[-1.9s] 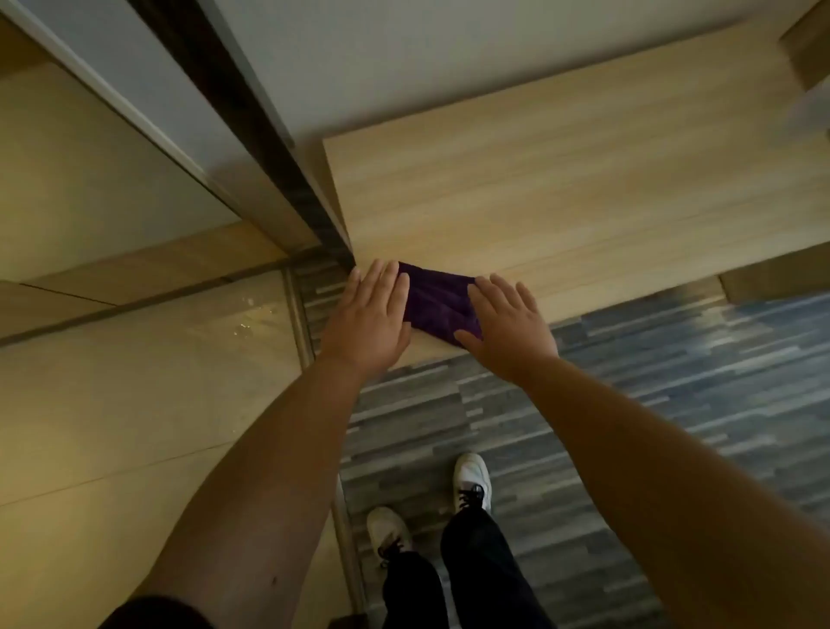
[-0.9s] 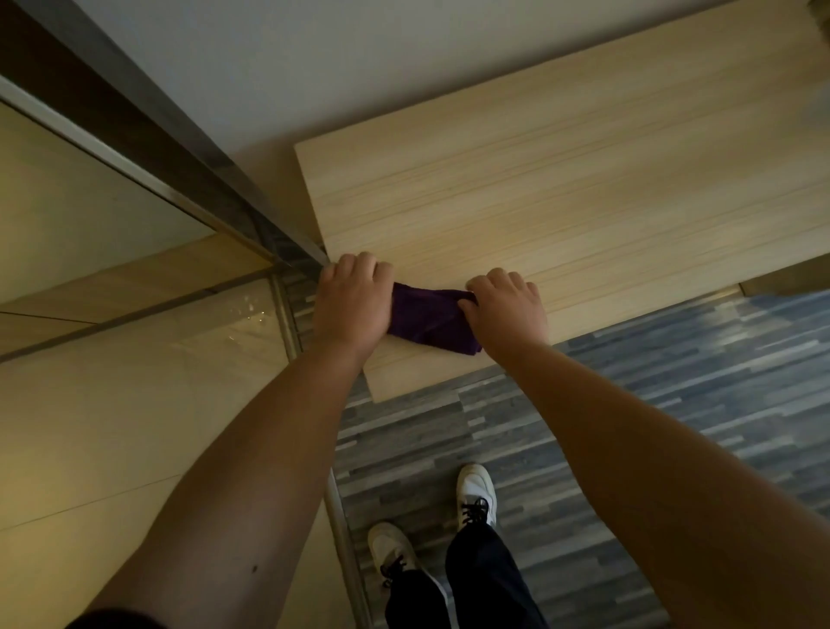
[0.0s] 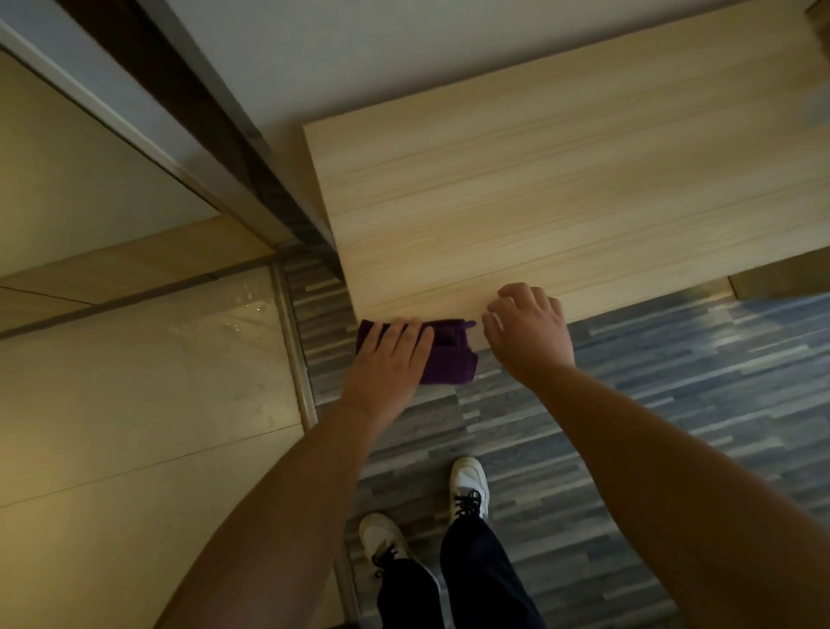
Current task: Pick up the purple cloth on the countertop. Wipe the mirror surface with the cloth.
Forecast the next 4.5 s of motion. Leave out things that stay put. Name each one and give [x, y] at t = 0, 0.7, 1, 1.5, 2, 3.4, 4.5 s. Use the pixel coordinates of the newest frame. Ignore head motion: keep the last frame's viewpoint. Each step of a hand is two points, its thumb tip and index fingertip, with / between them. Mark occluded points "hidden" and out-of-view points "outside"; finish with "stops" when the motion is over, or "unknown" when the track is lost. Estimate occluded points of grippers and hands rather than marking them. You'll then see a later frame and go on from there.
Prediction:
purple cloth: [419, 350] outside hidden hidden hidden hidden hidden
left hand: [409, 376]/[418, 332] outside unknown
right hand: [489, 313]/[493, 310] outside unknown

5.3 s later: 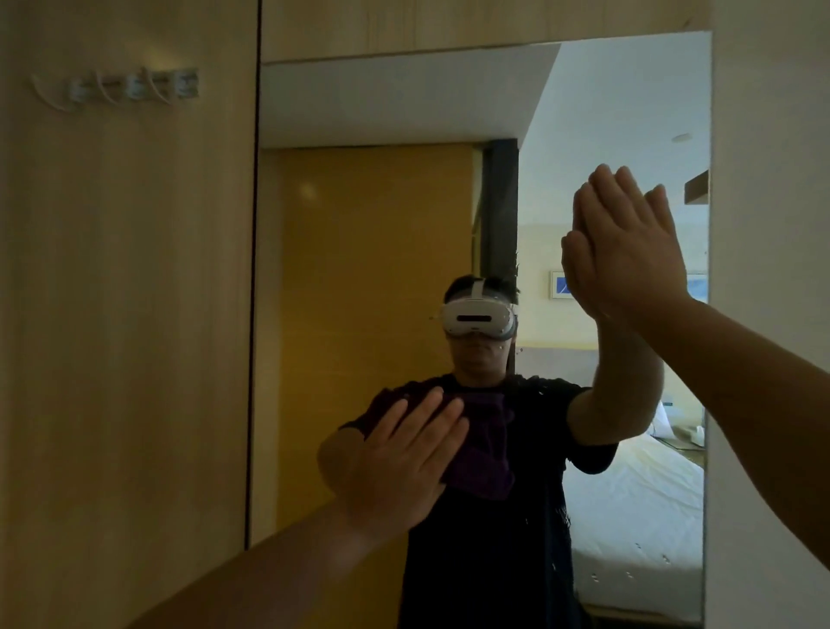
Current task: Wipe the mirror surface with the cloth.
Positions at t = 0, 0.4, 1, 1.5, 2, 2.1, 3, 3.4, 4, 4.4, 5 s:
purple cloth: [454, 447] [469, 262] [537, 223] [549, 427] [598, 79] [606, 96] [649, 205] [637, 342] [575, 469] [326, 438] [306, 428]
left hand: [443, 464]/[459, 413] [458, 275]/[463, 230] [552, 250]/[547, 191] [522, 420]/[548, 391] [612, 85]/[604, 31] [626, 110]/[616, 55] [641, 214]/[649, 162] [645, 366]/[653, 313] [551, 454]/[581, 430] [328, 452]/[327, 407] [306, 430]/[310, 400]
right hand: [575, 227]/[588, 187] [640, 223]/[652, 184] [657, 232]/[668, 189] [686, 222]/[686, 184] [732, 244]/[755, 200] [734, 245]/[757, 201] [731, 246]/[753, 202] [731, 246]/[754, 201] [695, 317]/[695, 273] [461, 435]/[476, 380] [399, 492]/[423, 439]

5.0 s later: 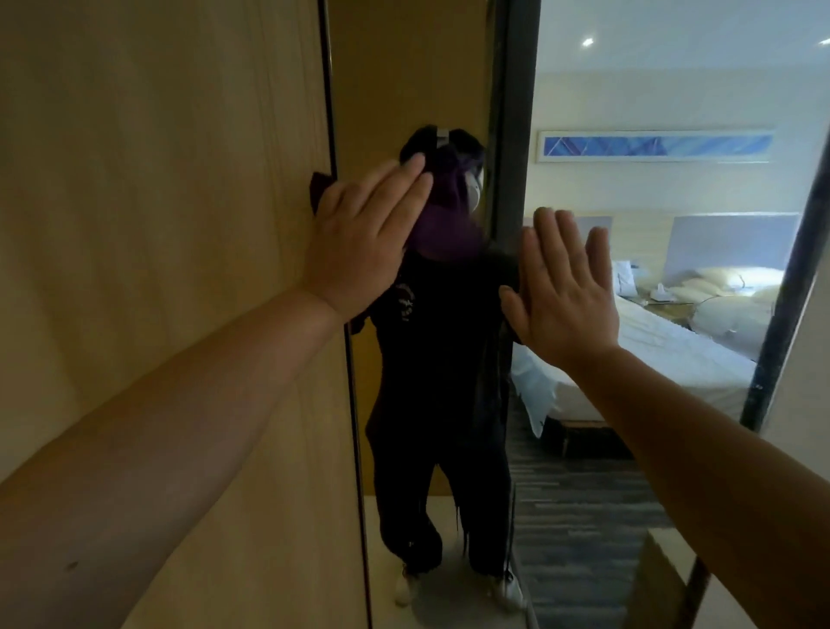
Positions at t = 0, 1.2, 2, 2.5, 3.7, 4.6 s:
purple cloth: [409, 211] [501, 190] [515, 479] [630, 167] [714, 251] [770, 251]
left hand: [403, 219]/[419, 171] [494, 213]/[509, 147] [520, 468]/[537, 449] [644, 198]/[648, 129] [717, 274]/[737, 217] [744, 255]/[778, 211]
right hand: [505, 282]/[535, 223] [655, 260]/[683, 199] [672, 259]/[689, 208] [732, 263]/[744, 215] [768, 291]/[810, 244] outside

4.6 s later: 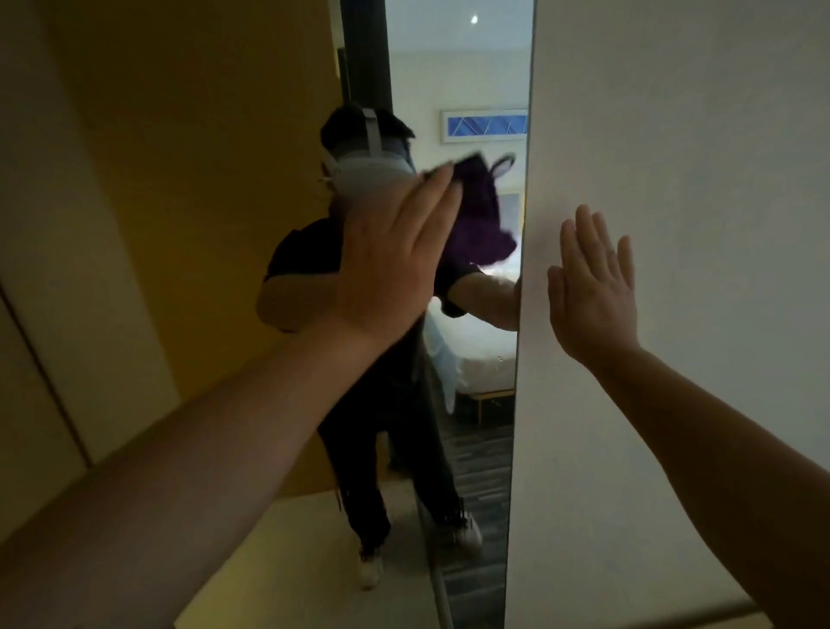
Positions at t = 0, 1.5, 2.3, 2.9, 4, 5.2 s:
purple cloth: [447, 223] [375, 462] [187, 499] [181, 457] [248, 461] [349, 427]
left hand: [426, 229]/[446, 182] [370, 449]/[383, 419] [194, 493]/[182, 481] [202, 467]/[176, 435] [255, 476]/[242, 447] [354, 447]/[349, 406]
right hand: [557, 263]/[573, 220] [481, 379]/[479, 328] [285, 498]/[289, 451] [283, 501]/[289, 452] [375, 511]/[394, 467] [442, 505]/[459, 461]

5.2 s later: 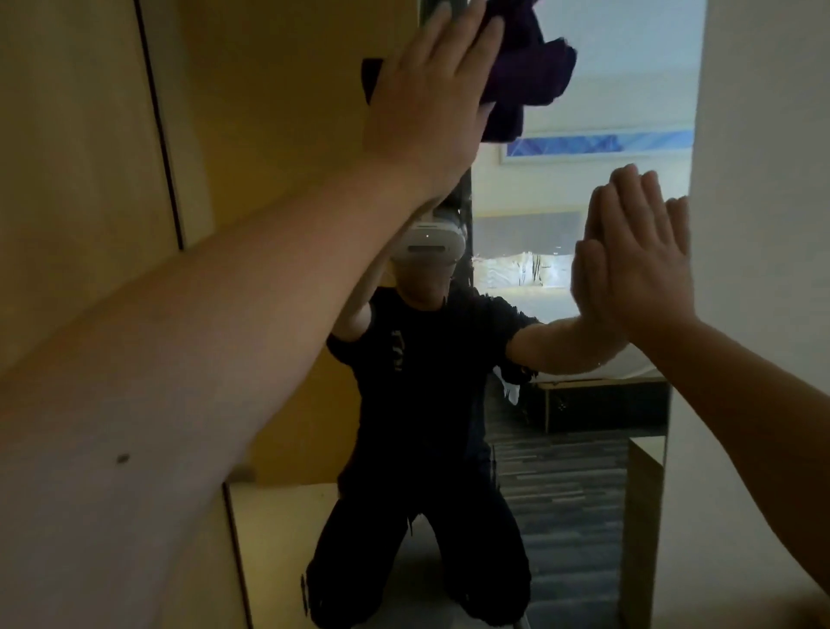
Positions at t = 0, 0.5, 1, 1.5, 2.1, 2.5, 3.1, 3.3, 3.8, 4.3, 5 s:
purple cloth: [477, 67] [493, 443] [523, 233] [552, 272] [571, 394] [614, 124] [619, 524] [616, 522] [393, 457] [295, 480] outside
left hand: [481, 101]/[480, 29] [491, 462]/[513, 424] [495, 247]/[518, 197] [559, 302]/[568, 242] [565, 387]/[585, 358] [631, 161]/[629, 91] [631, 550]/[646, 511] [626, 545]/[649, 510] [391, 455]/[406, 423] [296, 479]/[296, 453] outside
right hand: [592, 233]/[613, 180] [600, 244]/[616, 193] [649, 264]/[662, 214] [653, 268]/[665, 218] [730, 255]/[751, 210] [711, 262]/[746, 217] [707, 299]/[733, 257] [716, 300]/[735, 258] [480, 436]/[483, 377] [400, 526]/[406, 466] [405, 507]/[406, 467]

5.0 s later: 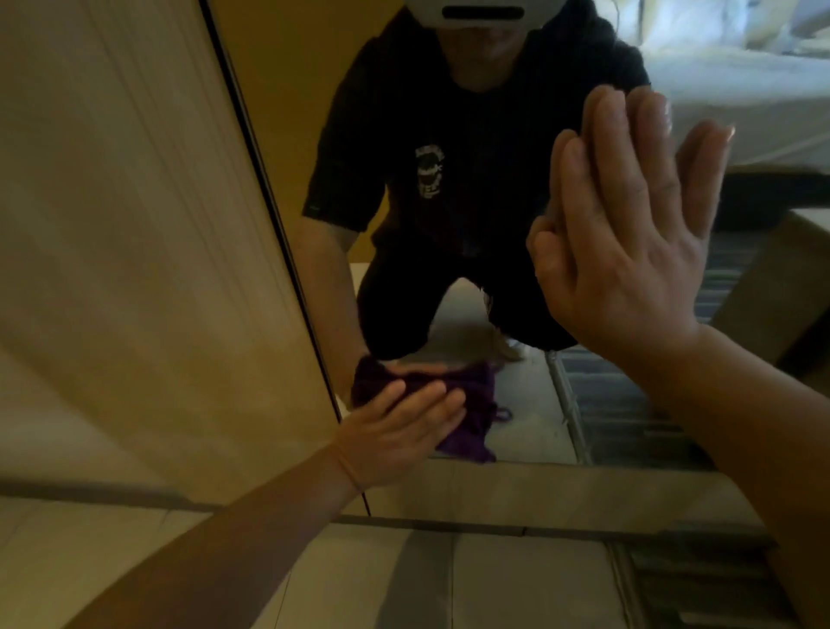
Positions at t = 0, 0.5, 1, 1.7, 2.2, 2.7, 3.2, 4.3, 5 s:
purple cloth: [428, 409] [437, 379] [564, 241] [535, 441] [689, 226] [570, 454] [813, 303] [672, 445] outside
left hand: [432, 426]/[457, 395] [436, 377]/[467, 350] [576, 275]/[617, 224] [546, 449]/[557, 430] [698, 258]/[753, 205] [561, 470]/[601, 448] outside/[806, 249] [686, 453]/[712, 438] outside
right hand: [557, 210]/[587, 126] [565, 206]/[590, 117] [709, 171]/[778, 76] [748, 168]/[781, 74] outside [753, 309]/[803, 253] outside outside outside

